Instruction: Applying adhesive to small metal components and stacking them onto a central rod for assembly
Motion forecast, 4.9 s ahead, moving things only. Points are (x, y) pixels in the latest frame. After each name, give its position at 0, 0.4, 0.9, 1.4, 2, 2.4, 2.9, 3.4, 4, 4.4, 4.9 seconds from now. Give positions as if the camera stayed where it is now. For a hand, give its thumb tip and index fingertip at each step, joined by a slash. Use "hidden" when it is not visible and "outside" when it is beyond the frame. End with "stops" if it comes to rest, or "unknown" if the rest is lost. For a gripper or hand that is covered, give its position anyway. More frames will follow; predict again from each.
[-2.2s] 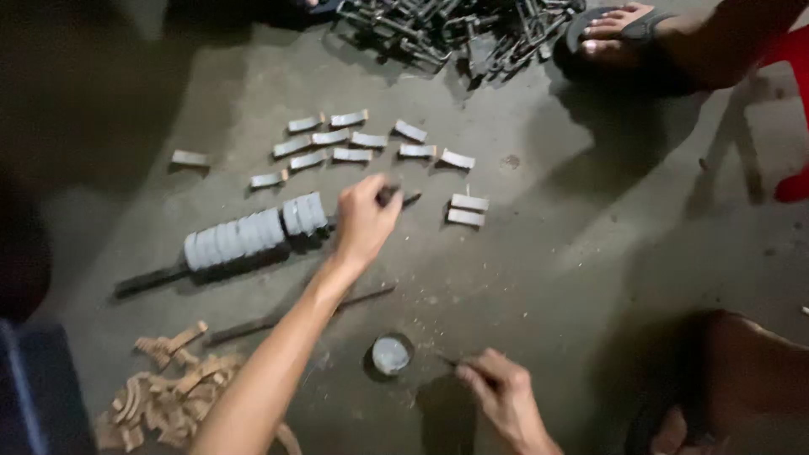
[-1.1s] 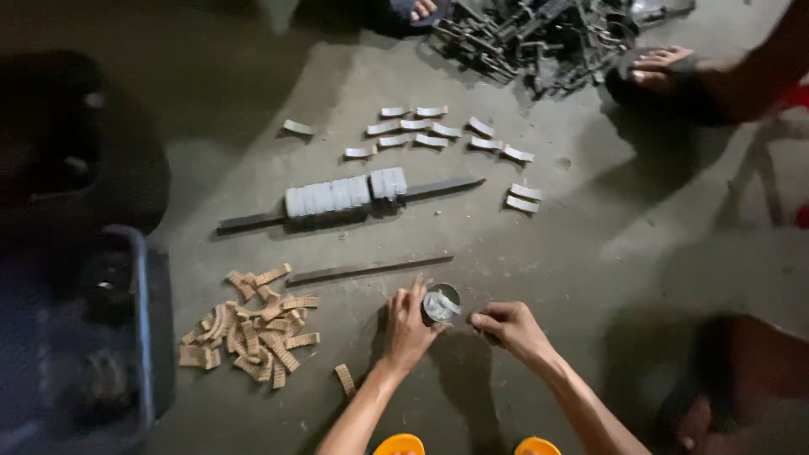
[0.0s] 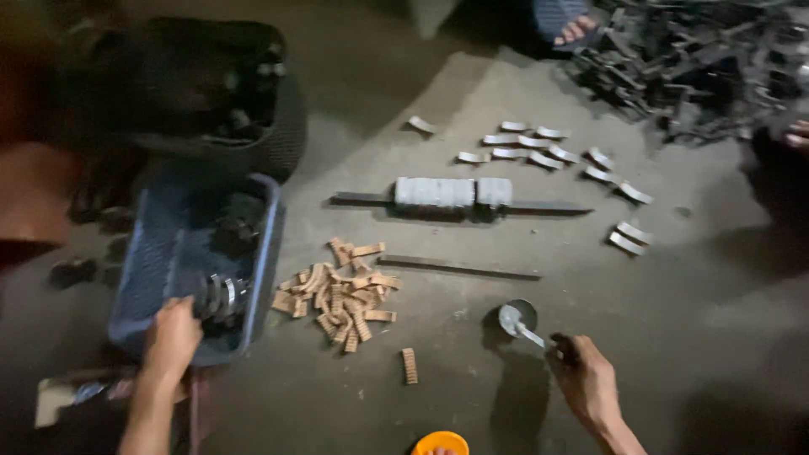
thin metal spatula: (544, 344) (543, 332) (579, 322) (572, 331) (578, 346) (583, 338) (595, 324) (586, 325) (560, 335) (563, 331) (560, 321)
curved metal clutch shoe: hidden (191, 287) (516, 298) (551, 316) (553, 315) (559, 332) (550, 329) (425, 235) (394, 186) stops
left hand: (189, 324)/(192, 306) (206, 317)/(195, 301) (507, 335)/(510, 319) (535, 358)/(549, 335) (537, 355)/(536, 339) (532, 369)/(540, 352) (530, 370)/(539, 353) (421, 272)/(423, 249) (370, 228)/(375, 210) (224, 292)/(213, 285) (229, 310)/(218, 287)
right hand: (553, 357)/(555, 337) (551, 349)/(554, 331) (588, 335)/(575, 331) (578, 345)/(569, 347) (588, 359)/(584, 352) (589, 353)/(585, 359) (604, 349)/(595, 336) (593, 349)/(597, 332) (570, 359)/(569, 350) (573, 350)/(572, 340) (569, 342)/(570, 322)

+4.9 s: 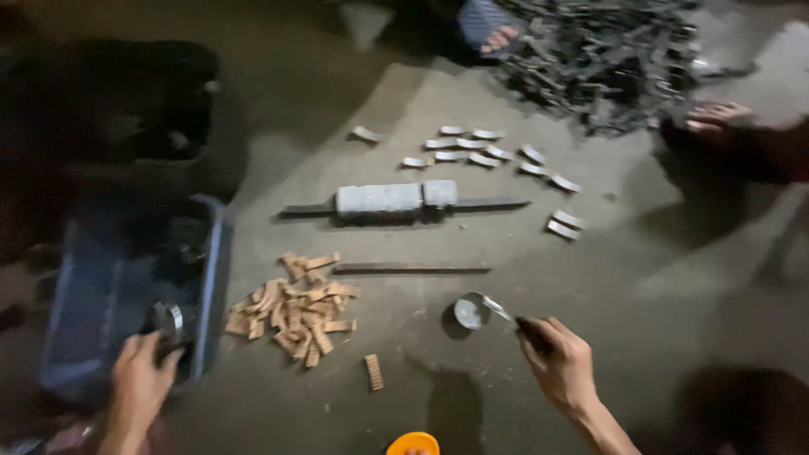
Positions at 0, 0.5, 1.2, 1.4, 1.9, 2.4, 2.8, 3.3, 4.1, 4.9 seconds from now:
thin metal spatula: (512, 320) (528, 296) (506, 338) (523, 339) (525, 343) (530, 337) (524, 353) (539, 326) (531, 334) (514, 323)
curved metal clutch shoe: (169, 325) (275, 318) (485, 321) (478, 317) (490, 324) (500, 349) (479, 327) (360, 253) (332, 205) (332, 205)
left hand: (176, 356)/(161, 333) (280, 342)/(273, 338) (489, 368)/(488, 341) (483, 362)/(478, 344) (491, 370)/(481, 349) (482, 385)/(484, 364) (477, 370)/(480, 353) (364, 281)/(367, 266) (273, 282)/(275, 271) (150, 351)/(142, 344)
right hand: (522, 338)/(521, 319) (537, 309)/(526, 317) (517, 349)/(516, 359) (533, 353)/(530, 355) (536, 357)/(537, 361) (539, 350)/(532, 354) (542, 365)/(535, 345) (547, 348)/(549, 329) (543, 353)/(539, 346) (520, 338)/(525, 320)

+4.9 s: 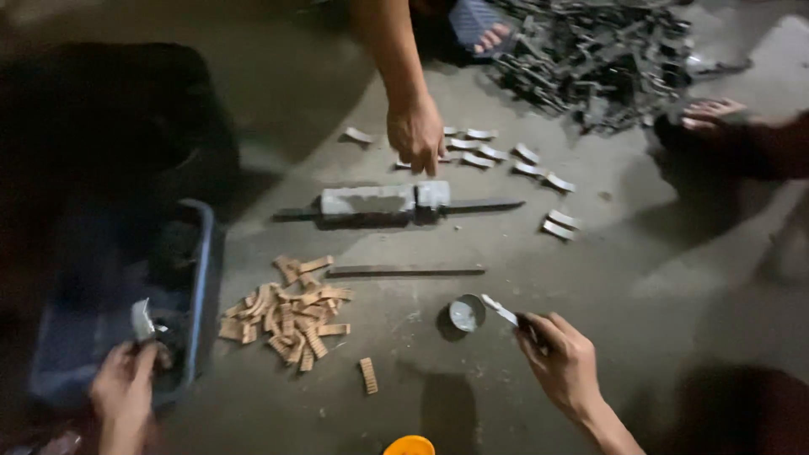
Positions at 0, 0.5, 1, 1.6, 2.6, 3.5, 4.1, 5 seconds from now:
thin metal spatula: (513, 318) (532, 331) (524, 336) (532, 349) (553, 326) (549, 336) (520, 333) (544, 328)
curved metal clutch shoe: (143, 322) (478, 320) (495, 325) (502, 326) (444, 296) (324, 202) stops
curved metal clutch shoe: hidden hidden hidden hidden hidden hidden (164, 353) (492, 308)
left hand: (150, 353)/(143, 346) (480, 365)/(477, 346) (495, 374)/(486, 351) (501, 373)/(489, 353) (437, 333)/(443, 322) (291, 259)/(287, 248) (191, 357)/(170, 364) (499, 355)/(495, 338)
right hand: (520, 334)/(524, 315) (542, 346)/(534, 349) (536, 350)/(529, 355) (541, 362)/(539, 362) (555, 352)/(553, 327) (562, 365)/(550, 339) (529, 349)/(528, 341) (556, 341)/(546, 352)

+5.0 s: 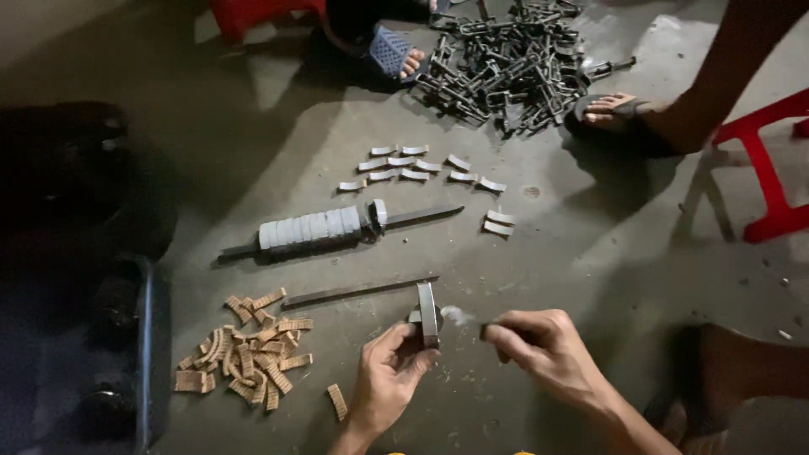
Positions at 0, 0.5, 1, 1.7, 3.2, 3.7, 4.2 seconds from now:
thin metal spatula: (478, 325) (484, 318) (479, 343) (484, 346) (509, 326) (482, 336) (455, 334)
curved metal clutch shoe: (427, 313) (441, 313) (448, 319) (453, 320) (287, 263) (254, 241) (262, 232)
left hand: (439, 358)/(434, 342) (451, 357)/(444, 348) (456, 365)/(442, 355) (461, 365)/(451, 354) (298, 290)/(299, 279) (253, 273)/(255, 258) (280, 331)/(286, 323)
right hand: (488, 335)/(482, 348) (488, 330)/(487, 338) (493, 355)/(491, 355) (494, 358)/(491, 360) (522, 335)/(511, 345) (492, 343)/(485, 349) (466, 346)/(461, 350)

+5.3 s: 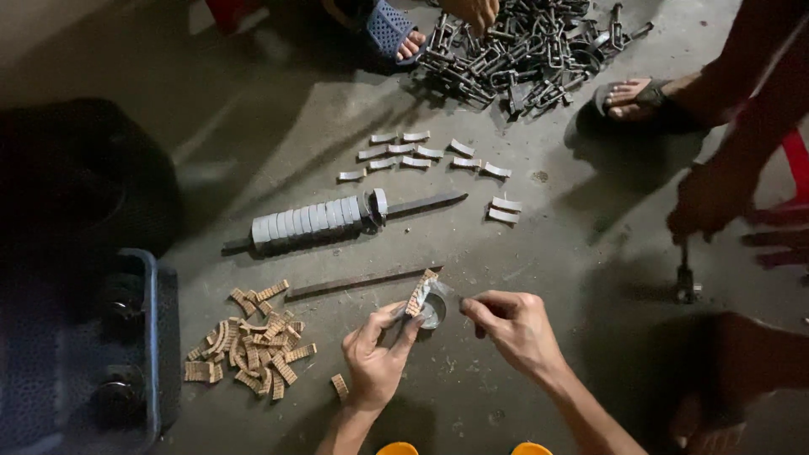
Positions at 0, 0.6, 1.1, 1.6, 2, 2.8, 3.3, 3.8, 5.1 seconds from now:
thin metal spatula: (458, 300) (468, 292) (430, 305) (453, 278) (439, 322) (462, 303) (461, 343) (465, 323) (450, 327)
curved tan friction pad: (421, 293) (431, 300) (439, 346) (432, 312) (422, 299) (428, 304) (291, 171) (324, 162) (324, 162)
left hand: (420, 324)/(406, 310) (429, 331)/(414, 317) (432, 321)/(443, 306) (429, 336)/(423, 315) (421, 327)/(408, 311) (426, 335)/(409, 328) (282, 184)/(277, 178) (306, 172)/(298, 160) (437, 337)/(407, 288)
right hand: (465, 309)/(461, 314) (473, 307)/(469, 306) (438, 328)/(428, 313) (456, 299)/(452, 299) (444, 328)/(447, 342) (468, 311)/(466, 301) (473, 354)/(470, 358) (478, 334)/(475, 339) (459, 334)/(464, 345)

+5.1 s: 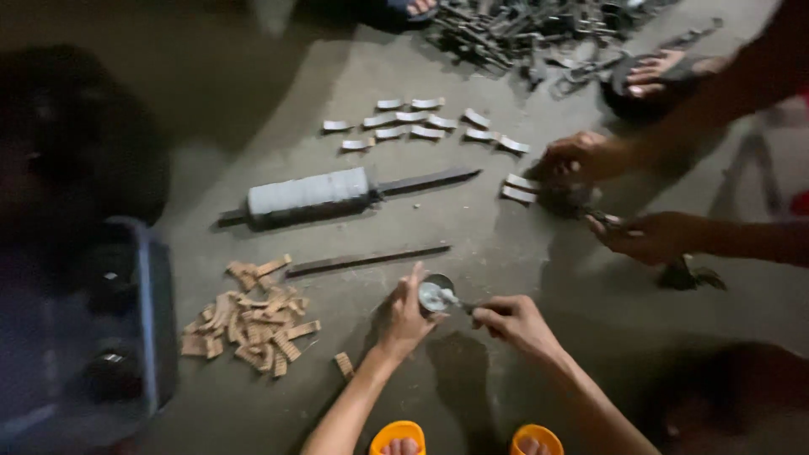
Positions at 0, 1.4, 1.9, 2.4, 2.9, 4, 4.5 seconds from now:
thin metal spatula: (465, 307) (460, 302) (469, 291) (483, 274) (432, 283) (456, 297) (491, 264)
curved tan friction pad: hidden (428, 285) (429, 282) (436, 292) (434, 327) (431, 276) (418, 282)
left hand: (450, 315)/(422, 265) (433, 317)/(416, 306) (431, 313)/(416, 302) (434, 323)/(423, 311) (424, 300)/(430, 277) (430, 308)/(417, 294) (416, 314)/(404, 302)
right hand: (474, 314)/(478, 326) (471, 309)/(461, 317) (479, 306)/(475, 301) (491, 292)/(487, 286) (445, 309)/(436, 293) (463, 311)/(460, 301) (498, 282)/(495, 275)

